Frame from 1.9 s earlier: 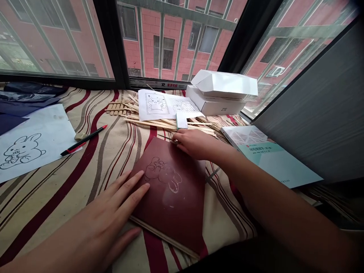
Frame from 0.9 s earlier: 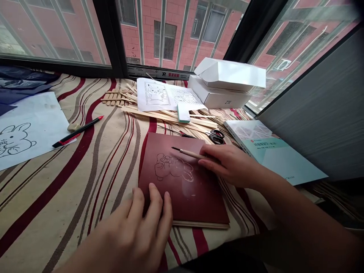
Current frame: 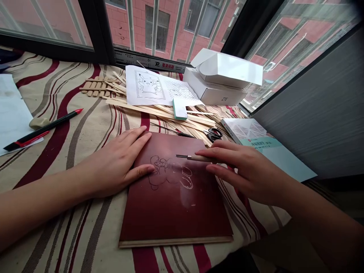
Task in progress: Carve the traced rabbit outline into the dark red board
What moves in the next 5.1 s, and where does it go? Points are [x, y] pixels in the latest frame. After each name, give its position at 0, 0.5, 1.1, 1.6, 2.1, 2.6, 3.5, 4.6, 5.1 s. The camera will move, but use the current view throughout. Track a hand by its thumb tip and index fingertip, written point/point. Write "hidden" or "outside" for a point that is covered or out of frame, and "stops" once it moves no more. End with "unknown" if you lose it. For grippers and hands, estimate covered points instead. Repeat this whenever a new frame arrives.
slim carving knife: [197, 159] [192, 167] [187, 165] [187, 162] [187, 164] [186, 164] [186, 160] [192, 161] [188, 163]
left hand: [153, 167]/[151, 134] [153, 167]/[151, 135] [154, 169]/[151, 135] [171, 192]/[155, 196] [161, 203]/[154, 170] [157, 204]/[154, 169] [158, 206]/[154, 171] [157, 202]/[155, 171] [160, 203]/[155, 173]
right hand: [209, 162]/[195, 158] [206, 170]/[186, 161] [218, 177]/[187, 161] [213, 172]/[188, 163] [210, 179]/[189, 165] [219, 185]/[190, 164] [212, 161]/[185, 156] [205, 169]/[185, 153] [204, 172]/[181, 158]

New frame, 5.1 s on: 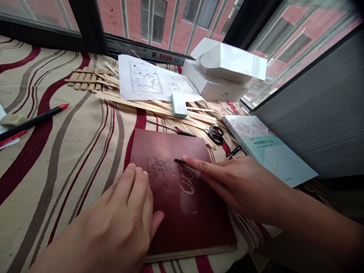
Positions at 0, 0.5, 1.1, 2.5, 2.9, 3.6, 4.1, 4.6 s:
dark red board with rabbit outline: [174, 189] [174, 189] [174, 189] [174, 189] [174, 189] [171, 199] [152, 174] [132, 169]
slim carving knife: [188, 165] [183, 166] [181, 160] [183, 168] [180, 166] [217, 141] [192, 128] [164, 114]
left hand: [158, 211]/[152, 178] [154, 215]/[153, 175] [148, 212]/[155, 177] [149, 213]/[154, 176] [169, 258]/[159, 192] outside/[166, 216] [160, 233]/[154, 191] [135, 228]/[122, 182]
right hand: [206, 175]/[181, 159] [213, 180]/[180, 160] [208, 169]/[202, 175] [208, 188]/[178, 159] [203, 181]/[178, 158] [219, 150]/[211, 131] [191, 129]/[184, 116] [161, 124]/[155, 109]

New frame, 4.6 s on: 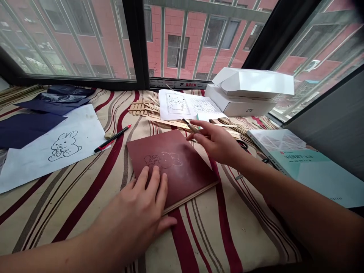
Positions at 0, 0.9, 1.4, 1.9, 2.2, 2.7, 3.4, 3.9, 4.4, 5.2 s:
slim carving knife: [193, 129] [174, 150] [168, 153] [169, 152] [167, 153] [174, 154] [175, 152] [173, 153] [167, 141] [172, 151]
left hand: [174, 211]/[165, 176] [145, 180]/[138, 164] [145, 183]/[137, 165] [145, 183]/[138, 164] [145, 184]/[138, 163] [145, 182]/[137, 163] stops
right hand: [192, 136]/[186, 126] [180, 149]/[166, 152] [177, 159]/[171, 155] [181, 163]/[177, 160] [181, 162]/[182, 160] [183, 157]/[172, 156] [187, 151]/[172, 152] [187, 159]/[175, 152] [165, 145]/[162, 147] [179, 150]/[165, 151]

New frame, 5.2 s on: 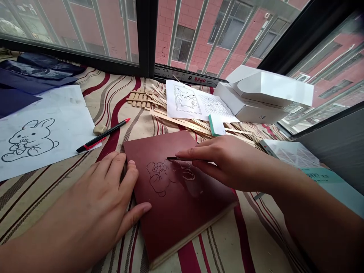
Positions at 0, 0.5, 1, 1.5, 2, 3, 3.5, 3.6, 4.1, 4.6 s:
slim carving knife: [182, 159] [181, 159] [177, 158] [175, 159] [178, 159] [178, 131] [184, 160] [182, 160] [174, 157] [168, 159]
right hand: [193, 159]/[173, 157] [195, 168]/[178, 167] [197, 167]/[188, 173] [196, 172]/[194, 178] [196, 175]/[189, 173] [177, 140]/[166, 129] [193, 164]/[178, 160] [198, 171]/[179, 160] [194, 154]/[179, 159] [167, 161]/[182, 161]

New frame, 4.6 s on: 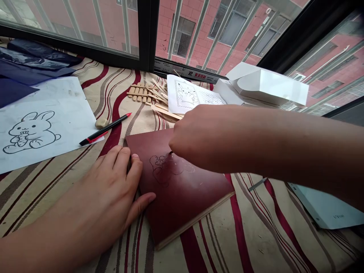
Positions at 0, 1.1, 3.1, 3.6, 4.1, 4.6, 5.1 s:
slim carving knife: [171, 152] [190, 149] [180, 157] [190, 153] [184, 153] [183, 152] [176, 150]
right hand: [170, 155]/[185, 154] [199, 149]/[187, 151] [192, 164]/[183, 163] [199, 154]/[182, 152] [200, 157]/[182, 154] [198, 153]/[183, 152] [196, 145]/[188, 154]

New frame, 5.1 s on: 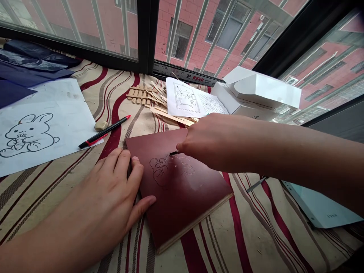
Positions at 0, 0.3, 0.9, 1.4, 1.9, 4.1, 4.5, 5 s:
slim carving knife: [176, 152] [174, 151] [174, 152] [179, 153] [188, 153] [182, 153] [190, 149] [184, 154]
right hand: [196, 147]/[188, 156] [189, 149]/[191, 153] [195, 149]/[196, 153] [188, 156]/[189, 164] [196, 156]/[180, 153] [185, 147]/[182, 157] [192, 153]/[183, 154] [191, 157]/[181, 156]

